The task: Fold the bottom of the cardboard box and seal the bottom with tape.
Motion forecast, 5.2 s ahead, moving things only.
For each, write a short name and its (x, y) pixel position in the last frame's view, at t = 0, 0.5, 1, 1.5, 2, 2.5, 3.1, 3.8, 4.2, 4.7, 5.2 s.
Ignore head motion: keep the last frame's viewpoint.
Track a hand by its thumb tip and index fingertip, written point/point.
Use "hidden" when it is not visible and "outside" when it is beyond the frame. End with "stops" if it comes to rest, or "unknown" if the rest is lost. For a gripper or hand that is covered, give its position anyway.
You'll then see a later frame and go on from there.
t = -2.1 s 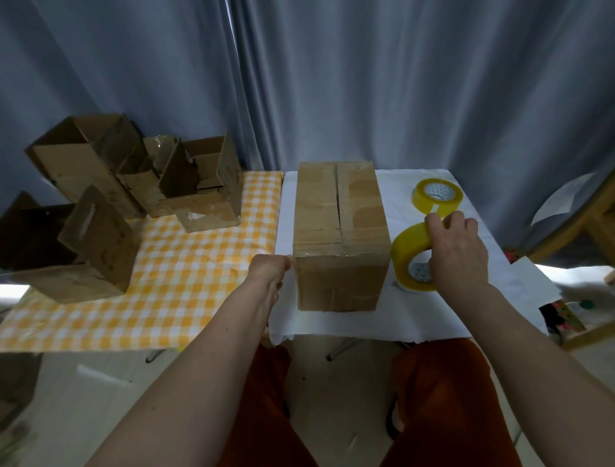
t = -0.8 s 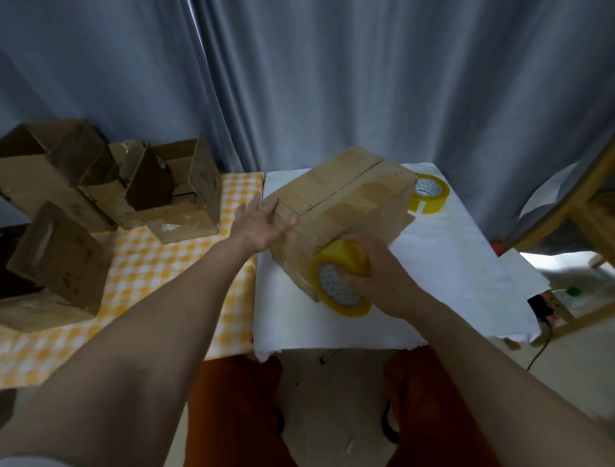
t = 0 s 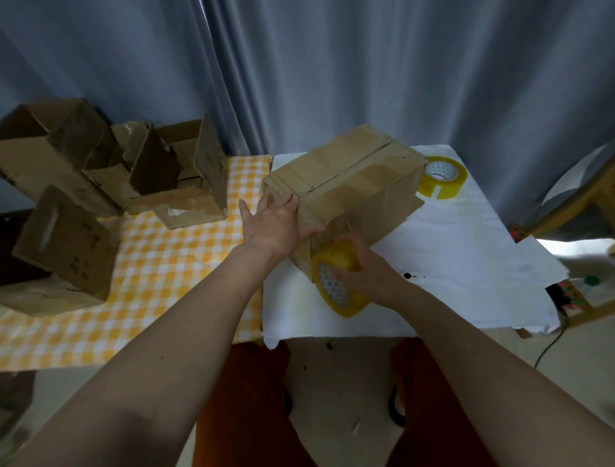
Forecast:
yellow tape roll: (340, 279) (340, 280) (347, 276) (349, 276) (353, 284) (349, 280) (353, 277) (350, 279) (349, 278) (348, 281) (338, 293)
small white cutter: (409, 275) (409, 275) (409, 275) (413, 273) (344, 218) (330, 211) (343, 238) (330, 242) (358, 231) (343, 238) (378, 275)
left hand: (326, 224)/(299, 191) (335, 234)/(290, 193) (334, 235)/(273, 236) (332, 240)/(306, 250) (340, 250)/(333, 254) (334, 244)/(323, 255) (333, 250)/(330, 253) (329, 250)/(324, 254) (332, 251)/(327, 254) (330, 250)/(327, 254) (326, 267)/(326, 266)
right hand: (323, 263)/(334, 237) (341, 264)/(345, 248) (404, 262)/(398, 257) (404, 282)/(413, 281) (335, 223)/(327, 212) (326, 214)/(327, 213) (348, 238)/(345, 237) (334, 239)/(342, 242) (382, 238)/(363, 228) (352, 230)/(343, 226) (384, 276)/(386, 267)

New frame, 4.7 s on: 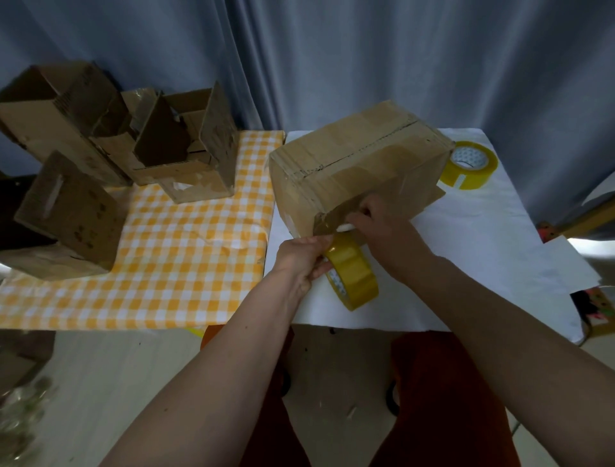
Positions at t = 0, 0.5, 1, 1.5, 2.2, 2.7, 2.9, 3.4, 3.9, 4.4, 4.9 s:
yellow tape roll: (350, 272) (338, 285) (346, 302) (343, 307) (329, 306) (314, 314) (310, 316) (315, 304) (312, 314) (311, 309) (306, 279)
small white cutter: (346, 227) (383, 268) hidden hidden hidden hidden hidden hidden (382, 304) stops
left hand: (333, 239)/(330, 242) (328, 256)/(327, 255) (336, 269)/(339, 271) (336, 279)/(339, 278) (321, 276)/(325, 275) (308, 277)/(314, 272) (304, 270)/(310, 265) (329, 290)/(306, 239) (308, 279)/(318, 256) (307, 271)/(311, 259) (315, 267)/(312, 250)
right hand: (358, 218)/(350, 214) (391, 269)/(395, 260) (345, 272)/(341, 260) (339, 278)/(339, 261) (334, 280)/(330, 254) (325, 278)/(314, 274) (316, 269)/(307, 262) (324, 257)/(318, 256) (323, 245)/(322, 246) (322, 242)/(319, 240) (333, 250)/(322, 245)

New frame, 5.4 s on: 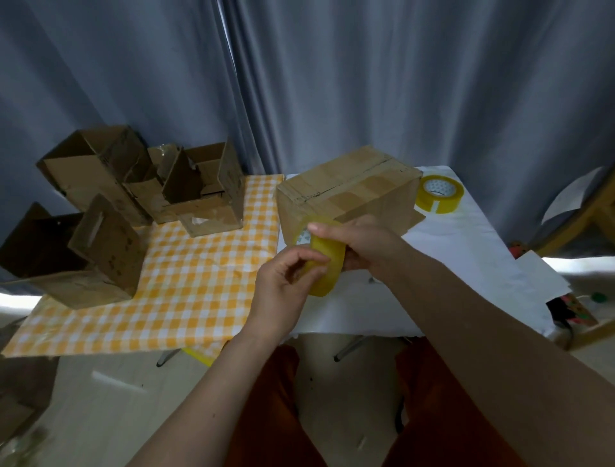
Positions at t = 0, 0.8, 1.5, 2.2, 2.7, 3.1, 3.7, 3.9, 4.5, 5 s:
yellow tape roll: (320, 256) (314, 245) (311, 238) (316, 239) (311, 241) (309, 245) (311, 249) (310, 252) (312, 279) (309, 285)
left hand: (325, 268)/(328, 261) (313, 274)/(316, 271) (315, 273)/(314, 274) (318, 277)/(317, 279) (314, 279)/(314, 280) (314, 283)/(315, 283) (316, 287)/(316, 284) (312, 288)/(315, 288) (303, 303)/(308, 299) (303, 307)/(304, 297)
right hand: (303, 229)/(313, 246) (316, 230)/(316, 238) (311, 234)/(313, 237) (305, 234)/(316, 237) (310, 243)/(310, 241) (320, 251)/(308, 243) (327, 241)/(313, 245) (323, 245)/(314, 231) (330, 256)/(330, 259) (337, 261)/(330, 262)

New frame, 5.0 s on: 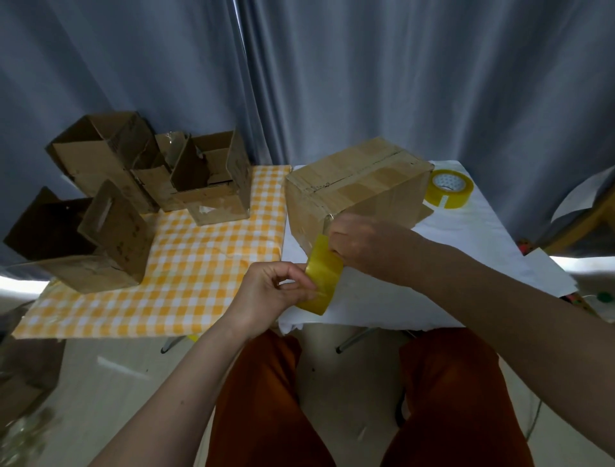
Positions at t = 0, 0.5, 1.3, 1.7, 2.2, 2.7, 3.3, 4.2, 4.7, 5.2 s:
yellow tape roll: (320, 274) (319, 281) (315, 283) (309, 285) (313, 296) (320, 297) (322, 296) (320, 282) (322, 279) (308, 290)
left hand: (313, 297)/(315, 286) (318, 293)/(319, 274) (314, 289)/(311, 260) (311, 283)/(301, 254) (314, 294)/(308, 258) (320, 297)/(317, 264) (323, 294)/(322, 261) (320, 270)/(307, 245) (335, 280)/(321, 242) (317, 261)/(317, 251)
right hand: (348, 252)/(341, 253) (340, 247)/(344, 247) (327, 246)/(329, 250) (324, 241)/(322, 248) (329, 229)/(330, 233) (327, 239)/(327, 241) (321, 243)/(321, 239) (329, 244)/(326, 244) (334, 226)/(331, 228) (339, 221)/(338, 225)

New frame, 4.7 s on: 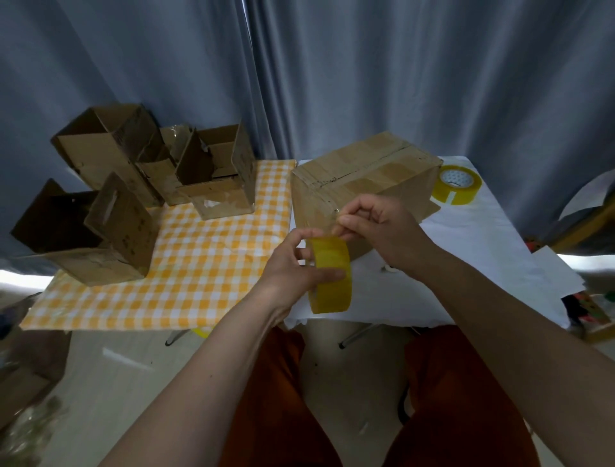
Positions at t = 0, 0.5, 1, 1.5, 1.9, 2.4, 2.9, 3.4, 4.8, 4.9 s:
yellow tape roll: (330, 274) (315, 286) (321, 268) (339, 272) (358, 285) (353, 274) (354, 272) (364, 274) (388, 274) (402, 264)
left hand: (342, 276)/(328, 238) (324, 256)/(324, 247) (329, 251)/(329, 239) (352, 249)/(336, 233) (358, 258)/(340, 225) (359, 244)/(356, 246) (362, 248)/(359, 244) (371, 244)/(348, 227) (378, 231)/(383, 238) (392, 225)/(398, 232)
right hand: (343, 222)/(339, 223) (348, 216)/(346, 220) (339, 226)/(342, 232) (351, 229)/(356, 240) (353, 240)/(360, 247) (357, 223)/(358, 232) (364, 206)/(380, 222) (372, 233)/(374, 236) (386, 238)/(381, 226) (393, 249)/(406, 212)

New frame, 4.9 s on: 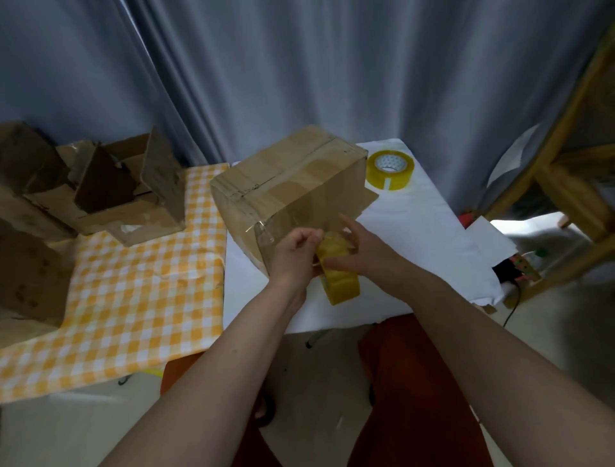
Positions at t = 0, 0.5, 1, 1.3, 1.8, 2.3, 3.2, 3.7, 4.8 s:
closed cardboard box: (290, 195) (290, 195) (290, 195) (292, 195) (275, 202) (258, 210) stops
yellow tape roll: (337, 269) (397, 236) (405, 256) stops
left hand: (318, 231)/(325, 238) (339, 241)/(341, 230) (226, 276)/(234, 260) (206, 180)/(197, 166) (210, 202)/(220, 212) (208, 212)/(199, 195) (194, 263)/(213, 218) (187, 252)/(211, 217) (234, 222)/(219, 220)
right hand: (320, 258)/(333, 214) (380, 251)/(368, 237) (349, 232)/(348, 209) (261, 205)/(259, 201) (300, 210)/(300, 190) (311, 202)/(311, 183) (227, 246)/(236, 196) (203, 245)/(224, 201) (273, 227)/(284, 201)

